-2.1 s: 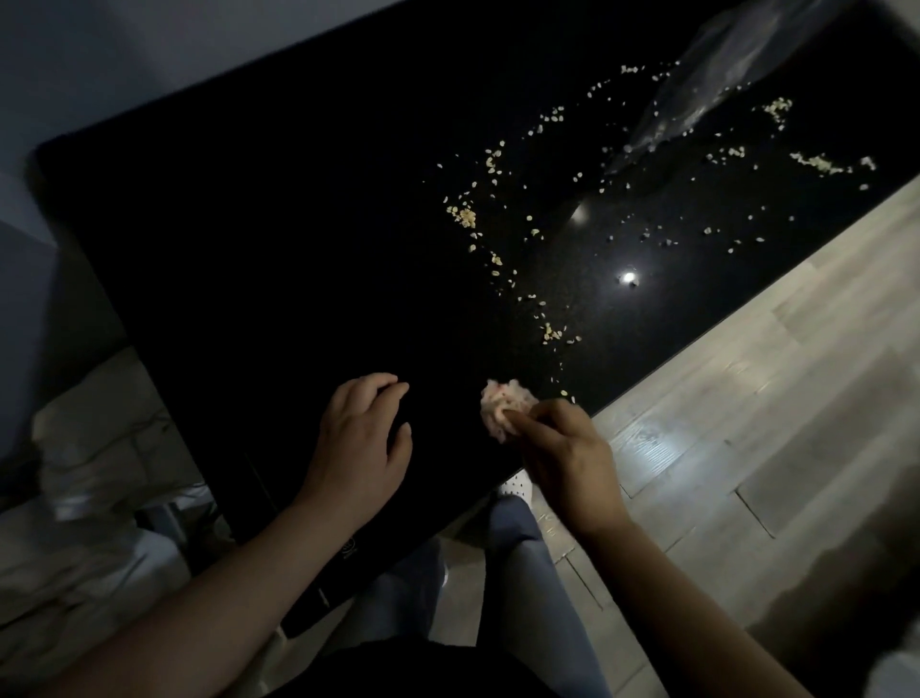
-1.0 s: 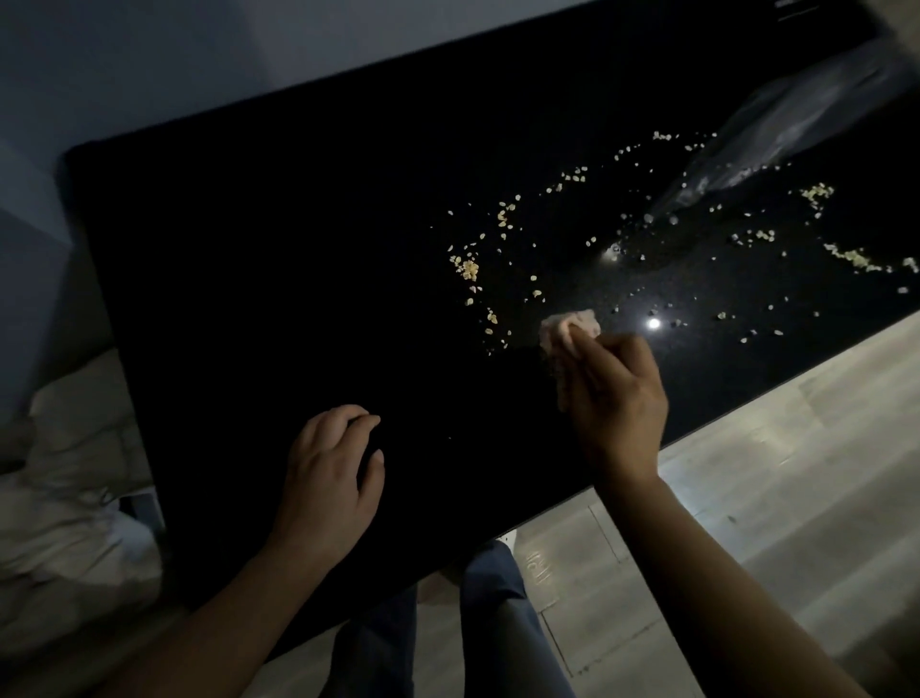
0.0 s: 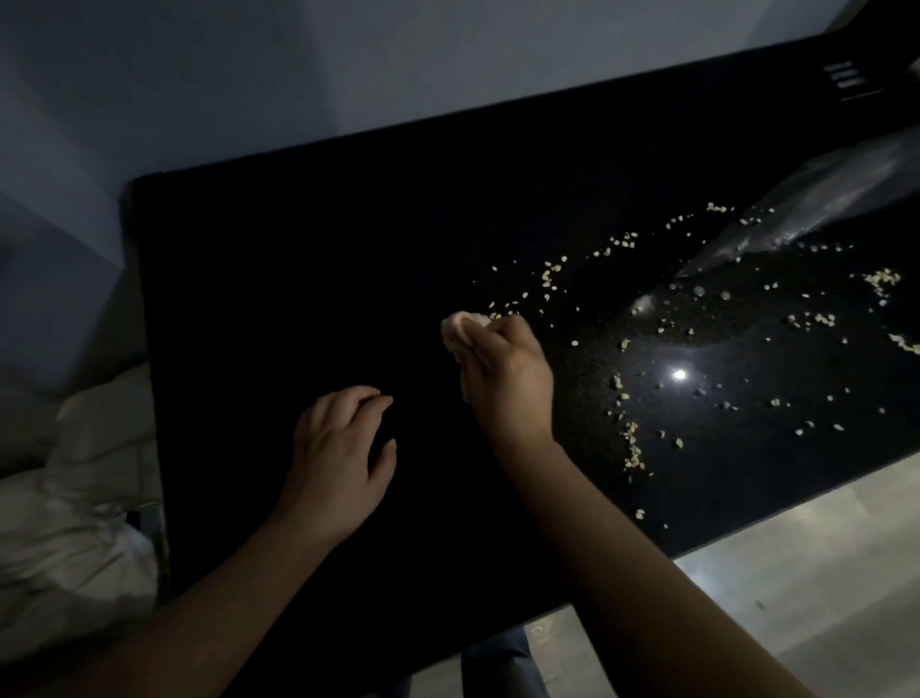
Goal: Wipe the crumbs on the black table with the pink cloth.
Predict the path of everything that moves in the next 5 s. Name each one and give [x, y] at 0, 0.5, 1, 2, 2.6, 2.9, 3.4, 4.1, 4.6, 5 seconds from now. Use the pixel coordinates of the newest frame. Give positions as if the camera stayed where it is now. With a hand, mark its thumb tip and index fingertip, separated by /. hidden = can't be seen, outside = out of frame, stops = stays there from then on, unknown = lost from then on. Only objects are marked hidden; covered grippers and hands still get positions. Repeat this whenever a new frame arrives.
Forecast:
pink cloth: [464, 335] [560, 334] [465, 267] [607, 274] [543, 353] [612, 338] [581, 419] [592, 486] [705, 413] [613, 406]
yellow crumbs: [654, 324] [657, 307] [644, 309] [682, 322] [708, 328] [720, 322] [734, 331] [753, 340] [739, 329] [752, 334]
left hand: [394, 434]/[389, 398] [395, 363]/[379, 339] [393, 360]/[382, 334] [394, 365]/[380, 337] [441, 419]/[433, 388] [469, 446]/[455, 408] [464, 458]/[451, 409] [469, 464]/[451, 407] [476, 465]/[450, 410] [487, 466]/[451, 411]
right hand: [464, 338]/[462, 327] [559, 346]/[561, 329] [457, 270]/[464, 264] [604, 270]/[608, 263] [542, 371]/[538, 359] [610, 340]/[611, 329] [575, 442]/[582, 418] [590, 514]/[589, 486] [707, 434]/[711, 409] [612, 423]/[613, 401]

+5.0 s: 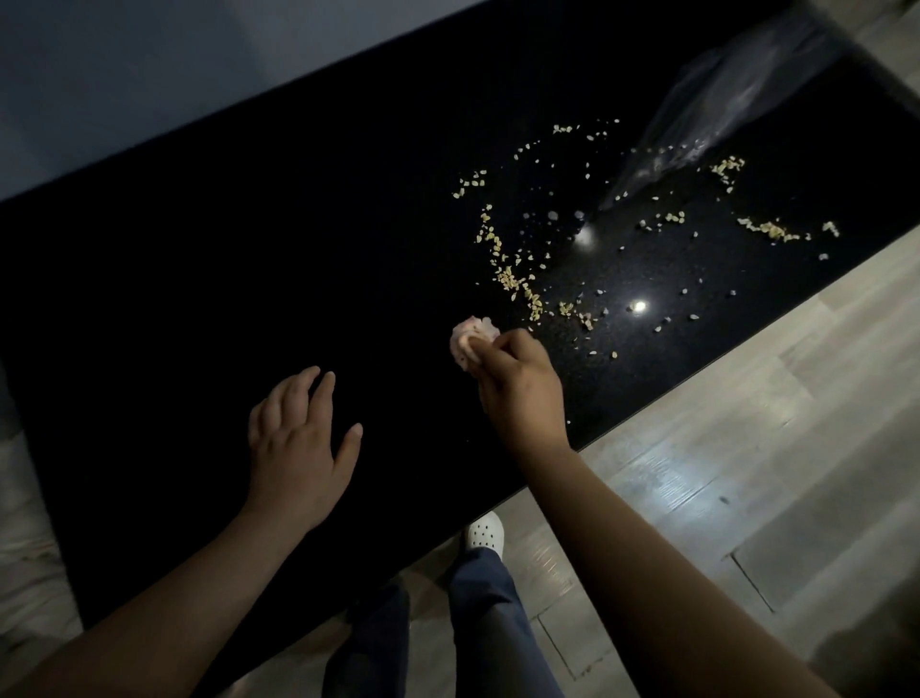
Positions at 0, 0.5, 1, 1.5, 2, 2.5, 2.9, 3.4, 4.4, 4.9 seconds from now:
pink cloth: [473, 343] [559, 287] [531, 369] [580, 310] [439, 263] [578, 248] [428, 226] [519, 205] [503, 184] [533, 198]
yellow crumbs: [582, 245] [589, 224] [590, 238] [610, 223] [589, 216] [617, 200] [613, 206] [615, 217] [629, 206] [638, 211]
left hand: [358, 425]/[326, 382] [364, 419]/[328, 379] [367, 420]/[329, 380] [367, 418]/[329, 379] [369, 340]/[352, 311] [401, 305]/[388, 277] [355, 292]/[342, 279] [352, 299]/[338, 280] [373, 294]/[353, 272] [360, 275]/[351, 260]
right hand: [474, 359]/[475, 338] [570, 293]/[567, 277] [538, 393]/[535, 372] [586, 317]/[583, 300] [434, 272]/[436, 257] [573, 256]/[579, 248] [426, 227]/[425, 220] [514, 208]/[518, 205] [504, 188]/[507, 178] [532, 203]/[535, 195]

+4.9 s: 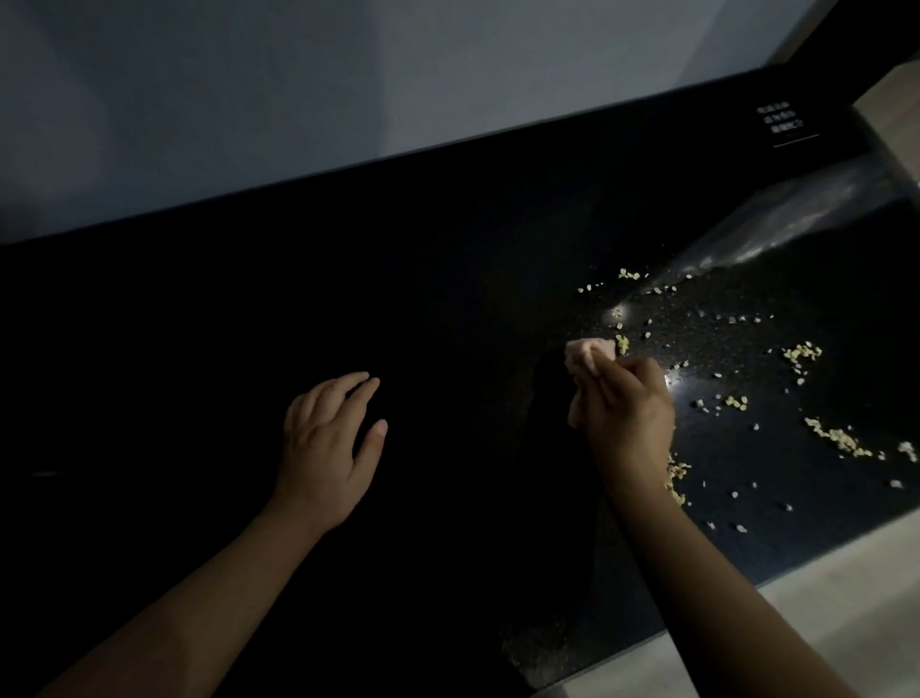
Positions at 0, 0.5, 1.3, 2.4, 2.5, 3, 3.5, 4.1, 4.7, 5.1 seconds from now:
pink cloth: [588, 361] [369, 436] [507, 283] [592, 224] [591, 235] [642, 256] [645, 310] [684, 239] [738, 256] [753, 341]
yellow crumbs: [704, 417] [659, 426] [687, 401] [667, 423] [665, 425] [684, 421] [681, 416] [675, 434] [687, 434] [695, 429]
left hand: [383, 418]/[376, 383] [275, 447]/[274, 418] [409, 402]/[401, 371] [513, 345]/[496, 320] [516, 342]/[497, 317] [531, 344]/[502, 315] [530, 348]/[502, 318] [529, 347]/[500, 316] [602, 375]/[576, 351] [596, 379]/[566, 355]
right hand: [586, 369]/[591, 356] [364, 459]/[362, 431] [497, 287]/[500, 279] [599, 232]/[597, 222] [594, 254]/[592, 242] [656, 264]/[650, 251] [665, 332]/[650, 317] [692, 255]/[690, 247] [747, 261]/[743, 256] [767, 354]/[753, 341]

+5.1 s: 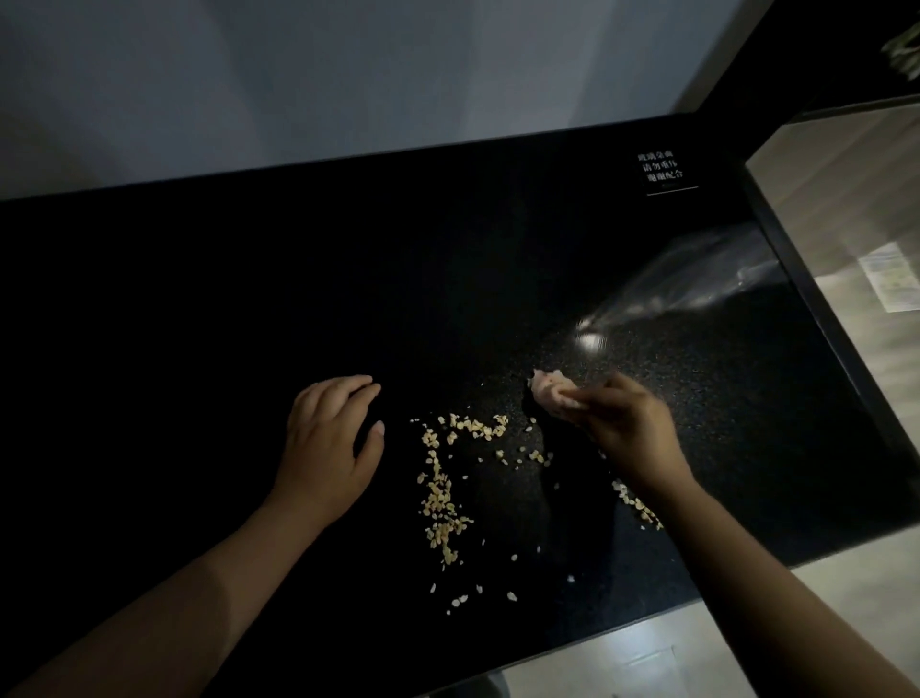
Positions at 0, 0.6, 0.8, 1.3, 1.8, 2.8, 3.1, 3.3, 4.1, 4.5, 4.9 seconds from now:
pink cloth: [555, 394] [363, 397] [391, 397] [427, 417] [470, 431] [489, 424] [425, 494] [368, 506] [394, 573] [475, 544] [524, 524]
yellow crumbs: [482, 482] [517, 469] [528, 466] [522, 472] [551, 476] [554, 478] [540, 475] [544, 481] [549, 480] [562, 476] [572, 474]
left hand: [379, 418]/[374, 389] [262, 433]/[268, 400] [276, 433]/[282, 402] [285, 442]/[287, 404] [286, 445]/[283, 405] [268, 480]/[283, 442] [291, 502]/[305, 461] [285, 503]/[301, 462] [300, 502]/[309, 461] [326, 511]/[339, 466] [343, 506]/[354, 465]
right hand: [564, 410]/[559, 394] [352, 408]/[355, 402] [380, 413]/[387, 405] [417, 429]/[425, 420] [457, 450]/[464, 438] [482, 434]/[491, 428] [420, 509]/[427, 495] [356, 525]/[361, 510] [387, 597]/[392, 574] [475, 580]/[477, 556] [531, 550]/[533, 528]

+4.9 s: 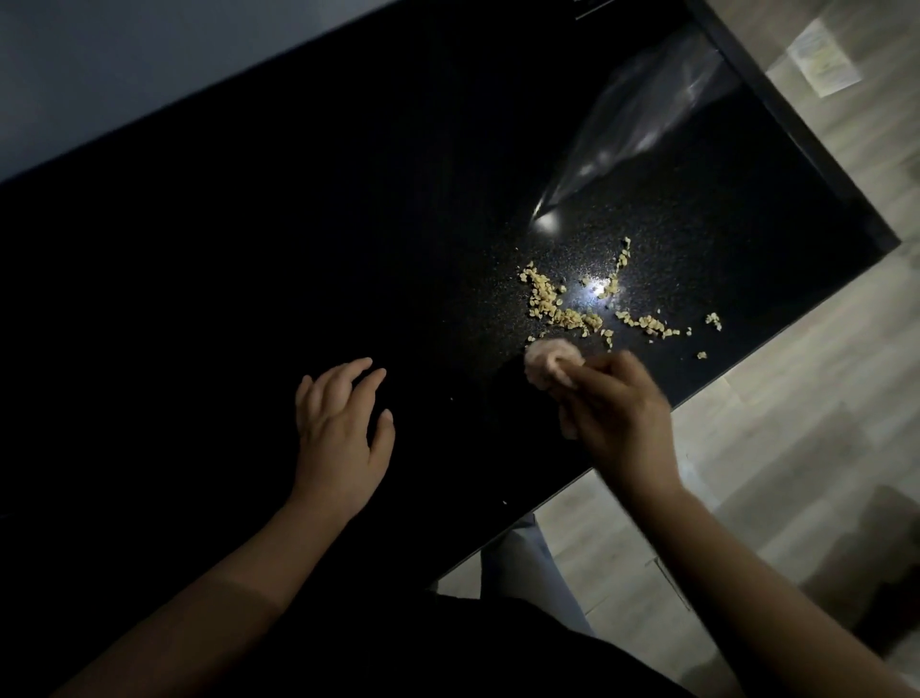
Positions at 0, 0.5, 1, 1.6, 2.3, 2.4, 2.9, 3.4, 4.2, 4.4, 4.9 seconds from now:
pink cloth: [552, 364] [479, 449] [535, 363] [574, 310] [542, 257] [582, 262] [516, 314] [614, 295] [642, 216] [622, 200] [636, 297]
yellow crumbs: [582, 307] [584, 312] [588, 310] [597, 285] [622, 308] [659, 314] [638, 309] [651, 283] [668, 306] [654, 310] [662, 335]
left hand: [387, 408]/[381, 374] [385, 409]/[379, 374] [386, 406]/[380, 375] [383, 393]/[373, 362] [379, 389]/[375, 362] [379, 388]/[375, 361] [387, 380]/[376, 356] [443, 376]/[429, 345] [515, 346]/[493, 315] [529, 327]/[509, 298] [538, 325]/[511, 294]
right hand: [565, 382]/[560, 365] [489, 474]/[480, 456] [544, 386]/[538, 358] [574, 320]/[578, 309] [530, 259]/[537, 258] [576, 265]/[582, 261] [510, 329]/[511, 318] [612, 301]/[615, 289] [652, 224]/[646, 205] [630, 199]/[625, 189] [654, 312]/[644, 297]

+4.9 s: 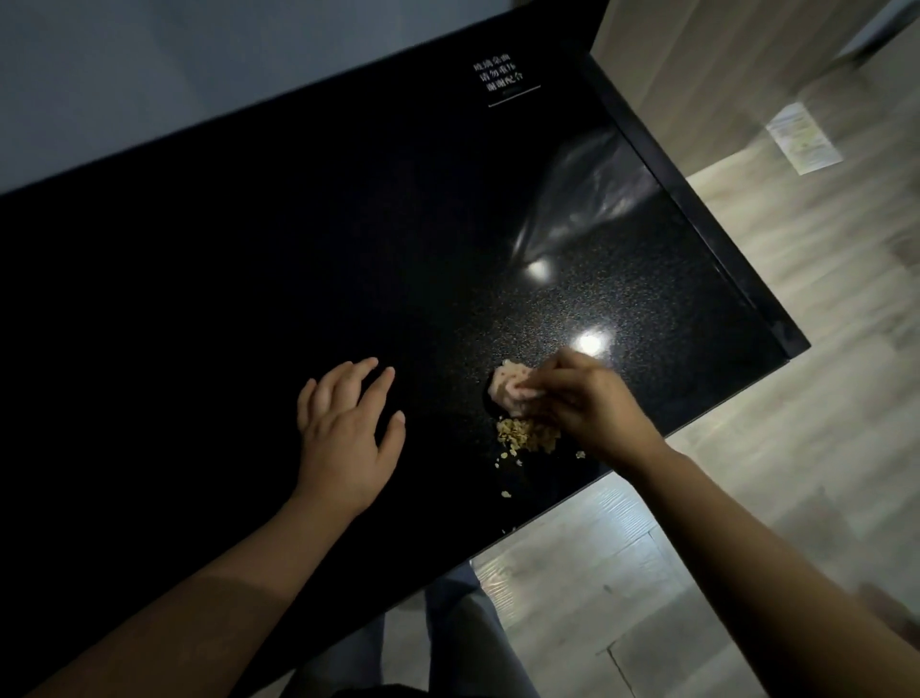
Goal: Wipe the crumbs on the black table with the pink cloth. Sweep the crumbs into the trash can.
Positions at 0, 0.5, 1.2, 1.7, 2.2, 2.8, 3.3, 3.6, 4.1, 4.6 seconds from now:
pink cloth: [513, 387] [605, 362] [610, 370] [529, 444] [470, 482] [495, 475] [572, 465] [679, 531] outside outside
yellow crumbs: [525, 435] [523, 429] [522, 430] [513, 420] [533, 424] [541, 414] [521, 413] [537, 422] stops
left hand: [399, 412]/[387, 373] [403, 417]/[387, 376] [402, 419]/[388, 374] [398, 423]/[387, 371] [376, 433]/[374, 380] [368, 441]/[373, 398] [386, 464]/[396, 427] [415, 473]/[430, 434] [529, 570]/[551, 542] [793, 602]/[803, 582]
right hand: [531, 405]/[520, 389] [602, 387]/[601, 370] [601, 391]/[605, 378] [529, 470]/[532, 444] [474, 510]/[473, 492] [499, 498]/[501, 471] [580, 479]/[577, 456] [685, 554]/[682, 521] outside outside

